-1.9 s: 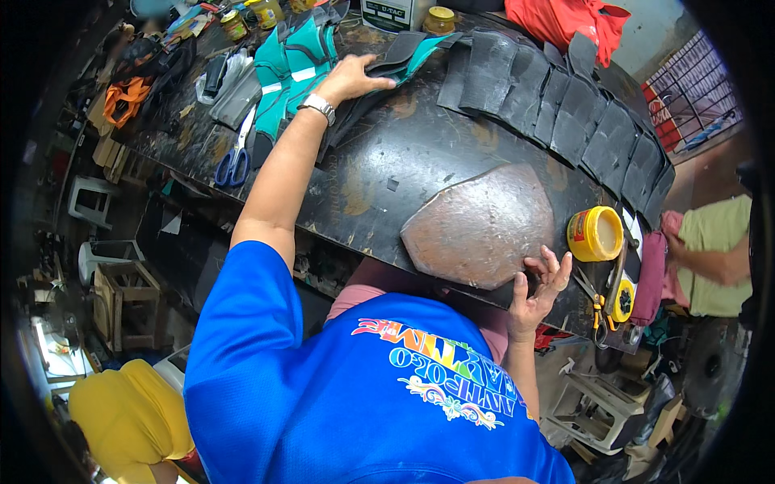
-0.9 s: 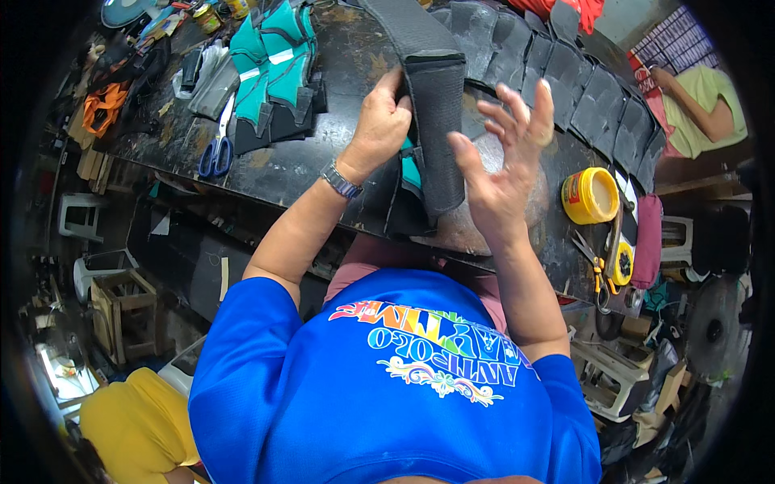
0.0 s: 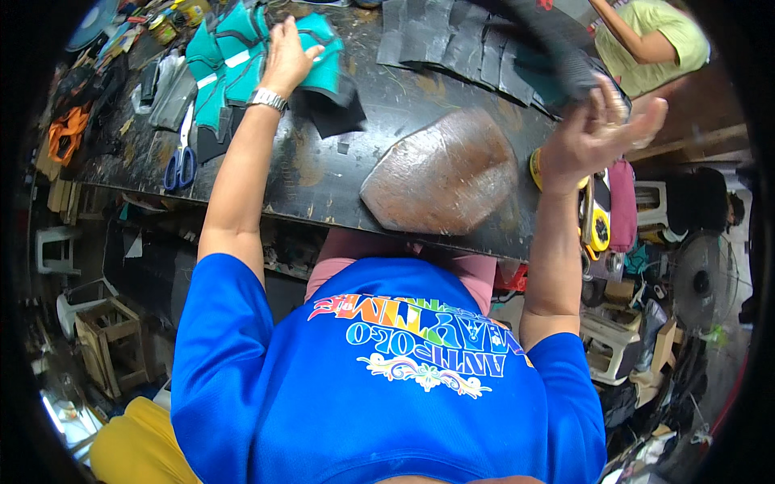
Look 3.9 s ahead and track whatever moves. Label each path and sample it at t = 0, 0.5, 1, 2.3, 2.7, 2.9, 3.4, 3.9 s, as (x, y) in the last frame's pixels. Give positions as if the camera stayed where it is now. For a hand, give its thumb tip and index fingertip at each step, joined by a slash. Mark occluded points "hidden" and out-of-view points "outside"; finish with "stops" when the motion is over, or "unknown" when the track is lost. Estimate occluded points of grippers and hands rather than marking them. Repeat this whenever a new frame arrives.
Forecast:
teal and black fabric shoe upper: (557, 54) (411, 187) (433, 184) (409, 193) (410, 195) (409, 193) (398, 194) (409, 190)
left hand: (323, 44)/(298, 15) (425, 166)/(425, 146) (432, 167)/(441, 151) (473, 151)/(491, 132) (471, 148)/(490, 133) (472, 146)/(490, 132) (473, 144)/(490, 132) (420, 149)/(434, 124)
right hand: (571, 94)/(639, 99) (501, 193)/(512, 149) (584, 149)/(586, 146) (473, 179)/(501, 150) (469, 184)/(510, 155) (469, 190)/(487, 151) (414, 241)/(422, 187) (582, 161)/(587, 158)

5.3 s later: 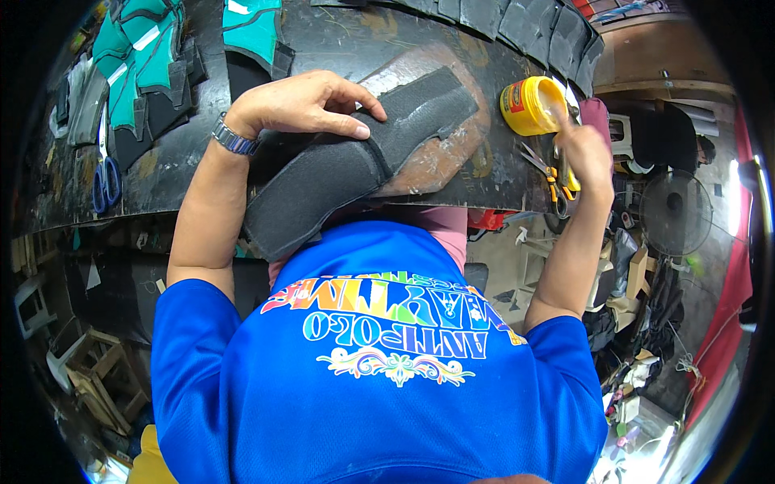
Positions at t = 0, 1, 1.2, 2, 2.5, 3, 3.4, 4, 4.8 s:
teal and black fabric shoe upper: (367, 151) (368, 155) (371, 150) (416, 99) (432, 100) (419, 100) (416, 90) (426, 78) (426, 80)
left hand: (361, 140)/(371, 121) (367, 139)/(380, 118) (378, 123)/(369, 120) (458, 72)/(438, 63) (442, 41)/(453, 49) (446, 49)/(449, 51) (434, 63)/(418, 44) (442, 42)/(442, 31) (429, 47)/(434, 21)
right hand: (552, 107)/(563, 141) (411, 134)/(403, 95) (569, 102)/(534, 89) (541, 117)/(545, 149) (471, 109)/(486, 52) (431, 152)/(433, 94) (422, 139)/(421, 95) (457, 180)/(434, 161) (438, 132)/(439, 92)

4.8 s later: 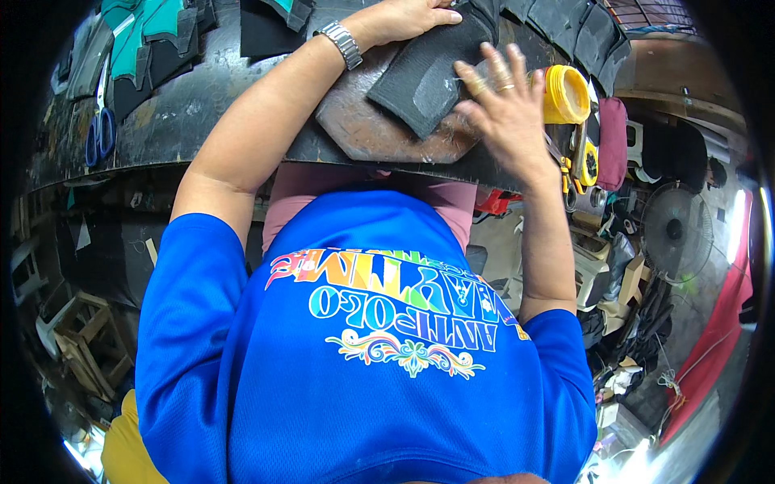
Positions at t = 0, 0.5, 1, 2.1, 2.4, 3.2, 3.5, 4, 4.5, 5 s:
teal and black fabric shoe upper: (448, 51) (446, 46) (441, 36) (446, 49) (451, 48) (449, 56) (448, 52) (447, 41) (445, 50) (453, 43)
left hand: (456, 18)/outside (453, 19)/outside (447, 24)/outside (448, 24)/(453, 4) (449, 22)/outside (444, 26)/(449, 5) stops
right hand: (458, 103)/(462, 63) (408, 172)/(404, 114) (397, 121)/(419, 57) (453, 140)/(404, 119) (535, 134)/(498, 120) (571, 110)/(578, 109) (547, 97)/(519, 75) (397, 127)/(397, 66) (438, 149)/(416, 87) (379, 151)/(378, 89)

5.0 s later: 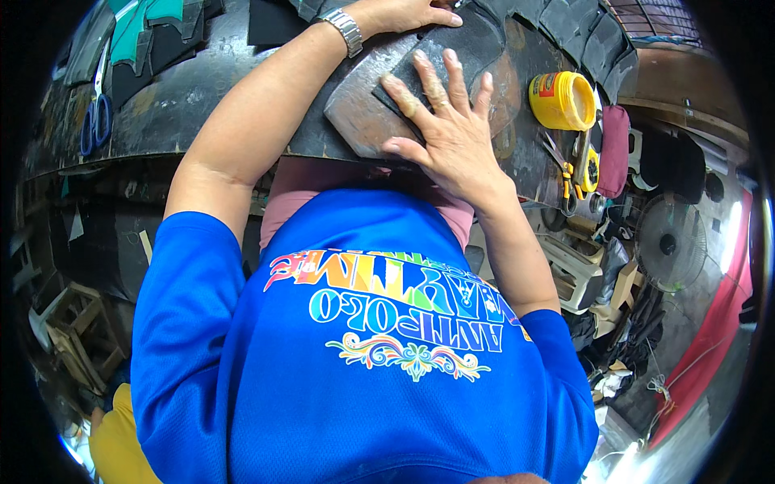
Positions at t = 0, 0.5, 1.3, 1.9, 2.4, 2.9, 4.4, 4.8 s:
teal and black fabric shoe upper: (463, 42) (451, 55) (449, 52) (454, 50) (462, 27) stops
yellow glue jar: (562, 102) (562, 102) (562, 102) (562, 102) (566, 103) (569, 108) (576, 110) (565, 106)
left hand: (455, 25)/(458, 7) (457, 22)/(461, 6) (451, 23)/(456, 5) (487, 18)/outside (538, 110)/(579, 77) (541, 114)/(565, 71) (543, 112)/(567, 71) (523, 60)/(550, 32)
right hand: (385, 148)/(387, 85) (429, 170)/(433, 106) (424, 194)/(421, 144) (547, 143)/(584, 141) (544, 118)/(583, 121) (554, 116)/(588, 123) (565, 137)/(559, 117) (513, 144)/(491, 113)

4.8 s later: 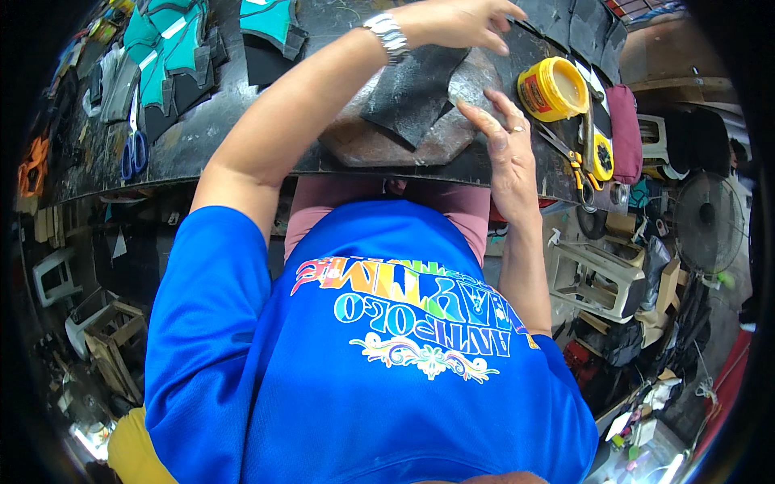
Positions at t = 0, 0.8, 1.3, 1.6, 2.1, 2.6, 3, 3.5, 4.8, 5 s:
teal and black fabric shoe upper: (418, 75) (426, 54) (441, 48) (520, 19) (660, 42) (606, 32) hidden hidden hidden hidden
teal and black fabric shoe upper: (270, 24) (270, 24) (270, 24) (270, 24) (270, 24) (270, 24) (270, 24) (270, 24) (391, 99) (382, 112)
left hand: (498, 54)/(518, 20) (413, 53)/(417, 11) (422, 34)/(420, 23) (453, 5)/outside (622, 1)/outside (593, 11)/(595, 1) (544, 29)/(549, 23) (241, 11)/outside (436, 53)/(433, 27) (423, 79)/(429, 58)
right hand: (487, 132)/(467, 109) (425, 168)/(407, 141) (393, 185)/(389, 144) (541, 166)/(557, 130) (539, 153)/(584, 148) (532, 162)/(578, 153) (545, 163)/(583, 151) (557, 153)/(596, 146) (561, 70)/(570, 81) (583, 61)/(586, 88)

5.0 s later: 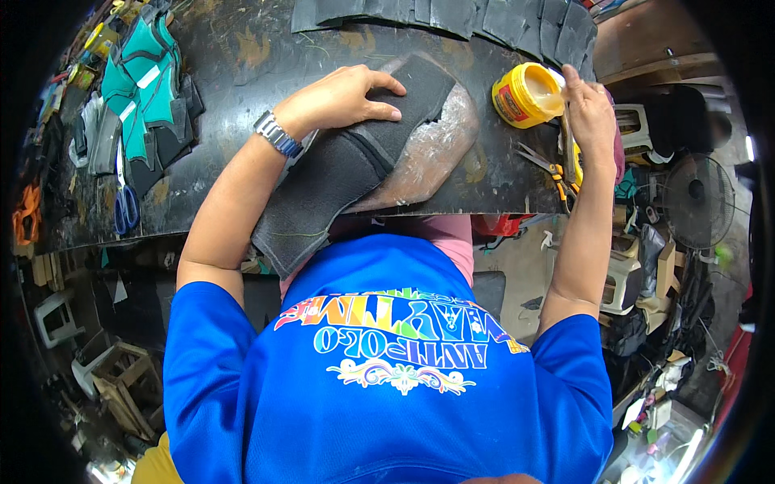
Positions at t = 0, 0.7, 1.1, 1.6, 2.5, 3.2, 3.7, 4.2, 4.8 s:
left hand: (397, 114)/(401, 90) (398, 112)/(406, 79) (375, 117)/(389, 85) (368, 115)/(387, 87) (371, 116)/(389, 85) (381, 123)/(388, 95) (377, 130)/(382, 122) (370, 132)/(371, 127) (370, 130)/(375, 125)
right hand: (556, 72)/(561, 96) (426, 106)/(442, 67) (424, 118)/(443, 69) (392, 195)/(385, 130) (423, 135)/(422, 101) (541, 81)/(548, 79) (534, 97)/(551, 102) (411, 103)/(423, 60) (402, 131)/(387, 91)

